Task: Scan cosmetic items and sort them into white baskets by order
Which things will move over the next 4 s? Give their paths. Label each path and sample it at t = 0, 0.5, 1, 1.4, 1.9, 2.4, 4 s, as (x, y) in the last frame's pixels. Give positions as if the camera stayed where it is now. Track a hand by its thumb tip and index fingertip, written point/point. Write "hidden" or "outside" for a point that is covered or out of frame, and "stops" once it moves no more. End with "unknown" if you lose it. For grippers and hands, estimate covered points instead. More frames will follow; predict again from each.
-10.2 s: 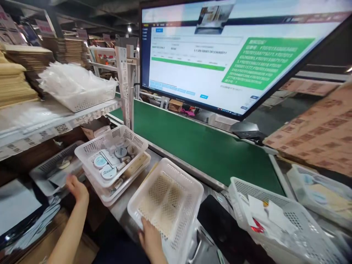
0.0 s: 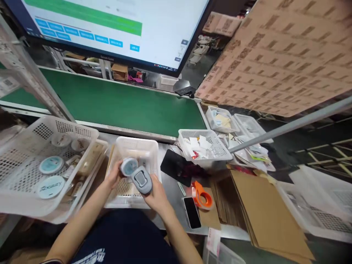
gray barcode scanner: (142, 180) (159, 200) (133, 184) (153, 186) (165, 199) (161, 196) (154, 189)
round pale blue cosmetic case: (129, 166) (139, 184) stops
round case with turquoise label: (51, 165) (73, 158) (97, 151) (140, 165) stops
left hand: (125, 160)/(131, 164) (66, 162)/(66, 151) (95, 159)/(92, 143) (138, 172)/(140, 156) (78, 139)/(72, 138) unknown
right hand: (142, 189)/(143, 184) (153, 204)/(154, 200) (137, 194)/(135, 188) (153, 195)/(153, 189) (161, 201)/(162, 201) (156, 199)/(158, 199) (148, 192)/(149, 185)

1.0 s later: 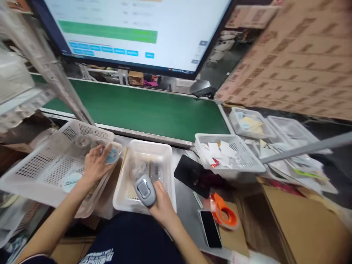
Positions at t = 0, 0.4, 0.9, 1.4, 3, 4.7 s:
gray barcode scanner: (145, 189) (166, 194) (178, 210) (174, 206) (167, 197) hidden
round case with turquoise label: (112, 153) (152, 170) stops
round pale blue cosmetic case: (72, 182) (72, 182) (72, 182) (72, 182) hidden (80, 182)
left hand: (109, 161)/(108, 146) (150, 177)/(152, 161) (96, 141)/(91, 140) unknown
right hand: (148, 200)/(147, 194) (165, 203)/(165, 197) (173, 211)/(175, 211) (168, 209)/(170, 208) (159, 200)/(161, 192) unknown

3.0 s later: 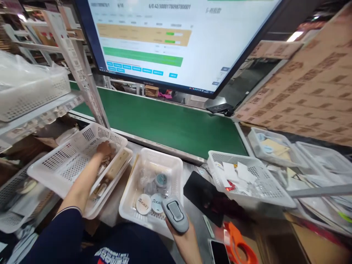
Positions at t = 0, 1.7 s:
left hand: (117, 144)/(110, 145) (87, 187)/(92, 167)

